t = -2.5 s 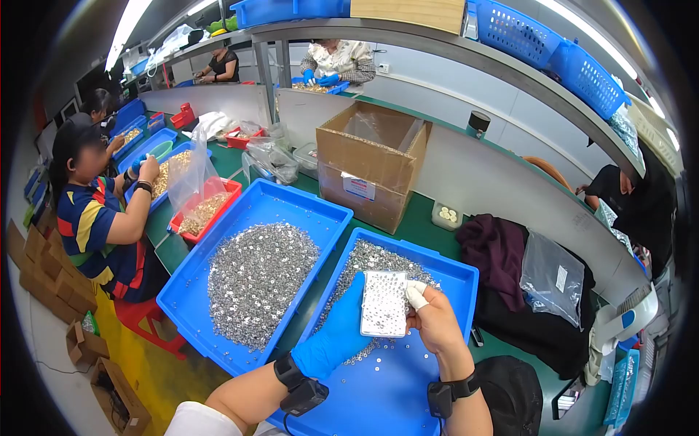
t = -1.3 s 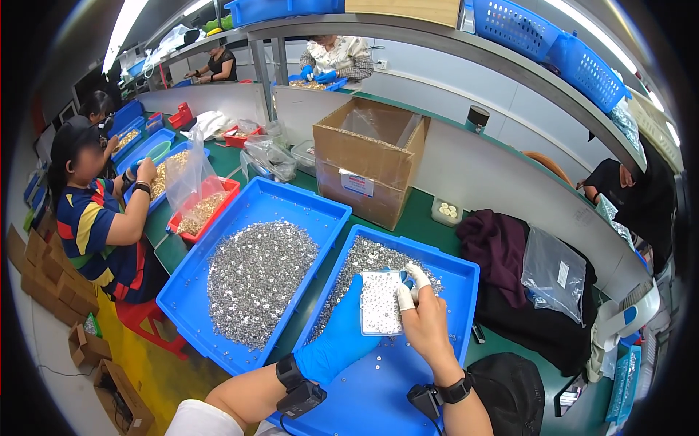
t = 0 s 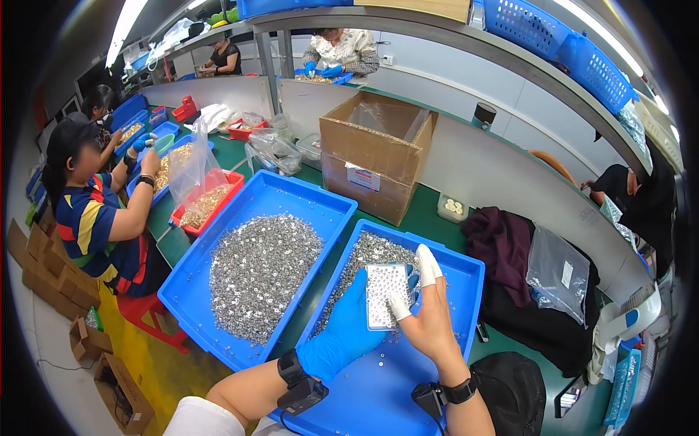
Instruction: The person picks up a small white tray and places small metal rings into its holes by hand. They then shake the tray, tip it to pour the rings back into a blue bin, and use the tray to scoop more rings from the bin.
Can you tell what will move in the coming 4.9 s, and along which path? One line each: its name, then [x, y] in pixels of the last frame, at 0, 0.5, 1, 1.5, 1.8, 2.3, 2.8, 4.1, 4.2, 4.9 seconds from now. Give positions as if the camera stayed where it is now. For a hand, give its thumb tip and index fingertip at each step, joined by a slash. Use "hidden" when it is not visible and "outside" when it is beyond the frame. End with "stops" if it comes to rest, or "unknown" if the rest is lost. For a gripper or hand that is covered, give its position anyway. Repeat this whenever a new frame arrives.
small white plastic tray: [387, 296] [382, 292] [387, 298] [390, 310] [387, 308] [385, 308] [390, 324] [392, 330] stops
handful of small metal rings: [387, 295] [382, 291] [387, 297] [390, 310] [387, 308] [385, 308] [390, 324] [392, 330] stops
left hand: [364, 273]/[395, 267] [359, 267]/[390, 261] [366, 270]/[399, 269] [378, 278]/[408, 284] [365, 275]/[405, 278] [362, 276]/[398, 277] [378, 287]/[412, 293] [388, 299]/[408, 303] [384, 293]/[412, 300] [382, 295]/[413, 303]
right hand: [393, 302]/[426, 252] [388, 304]/[413, 258] [419, 281]/[428, 251] [443, 268]/[426, 254] [427, 274]/[405, 267] [422, 279]/[401, 272] [445, 264]/[417, 256] [417, 277]/[405, 268] stops

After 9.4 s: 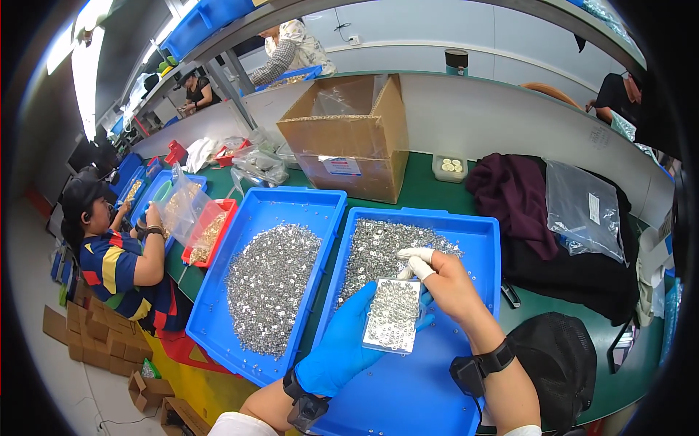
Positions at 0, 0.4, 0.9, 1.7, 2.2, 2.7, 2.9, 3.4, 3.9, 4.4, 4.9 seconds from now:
small white plastic tray: [392, 315] [395, 315] [393, 314] [383, 280] [412, 258] [411, 245] [409, 253] [326, 286] [310, 297] [324, 274] [416, 226]
handful of small metal rings: [392, 315] [395, 315] [393, 314] [383, 280] hidden hidden hidden hidden hidden [335, 314] [341, 339]

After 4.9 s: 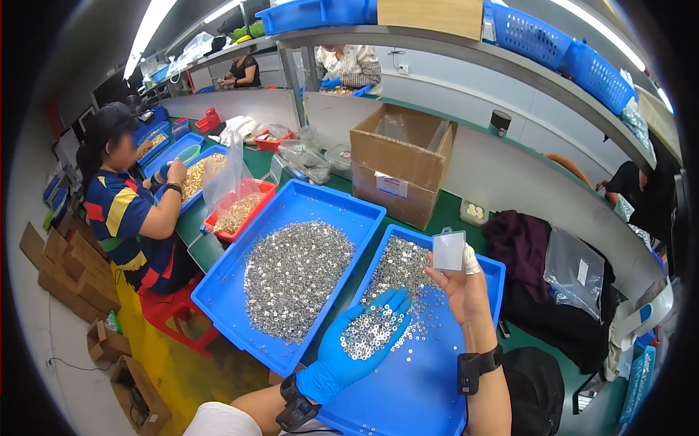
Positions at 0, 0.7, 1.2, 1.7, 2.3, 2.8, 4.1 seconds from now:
small white plastic tray: [449, 251] [452, 252] [451, 253] [439, 255] [390, 260] [459, 314] [417, 294]
handful of small metal rings: [370, 331] [377, 331] [311, 279] hidden hidden hidden hidden
left hand: [365, 308]/[393, 290] [371, 306]/[400, 290] [298, 264]/[317, 249] [366, 272]/[381, 268] [387, 277]/[387, 258] [377, 315]/[385, 297] [400, 269]/[426, 272]
right hand: [470, 247]/[451, 239] [476, 248]/[454, 237] [475, 251]/[456, 239] [443, 256]/[447, 236] [398, 287]/[411, 258] [467, 311]/[475, 303] [439, 290]/[436, 284]

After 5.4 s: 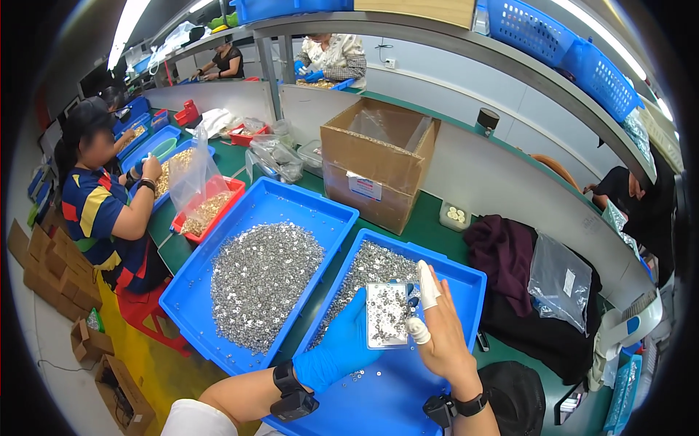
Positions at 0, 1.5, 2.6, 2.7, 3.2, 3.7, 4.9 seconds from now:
handful of small metal rings: [389, 314] [385, 311] [384, 311] [385, 312] [378, 310] stops
left hand: [365, 291]/[398, 287] [362, 288]/[392, 280] [374, 295]/[393, 285] [376, 295]/[394, 286] [356, 283]/[388, 279] stops
right hand: [395, 329]/[418, 276] [384, 336]/[404, 284] [388, 334]/[410, 284] [385, 337]/[407, 285] [374, 344]/[399, 289] unknown

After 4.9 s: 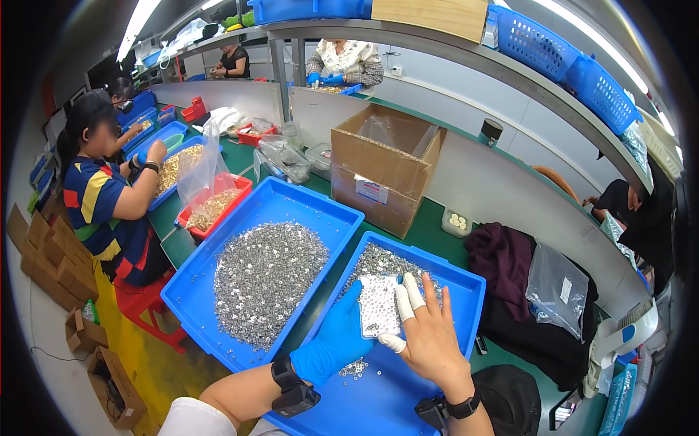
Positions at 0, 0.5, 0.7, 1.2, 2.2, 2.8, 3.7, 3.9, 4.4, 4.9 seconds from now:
small white plastic tray: [380, 306] [382, 306] [381, 305] [378, 303] [378, 304] [377, 302] [374, 300] [373, 298] stops
handful of small metal rings: [379, 307] [382, 308] [381, 306] [378, 304] [374, 305] [372, 299] stops
left hand: [359, 282]/[388, 277] [361, 284]/[390, 279] [358, 281]/[390, 277] [355, 280]/[384, 274] [356, 280]/[385, 276] [355, 280]/[384, 274] [352, 277]/[385, 271] [353, 276]/[385, 270] [346, 270]/[379, 264] [348, 272]/[378, 264]

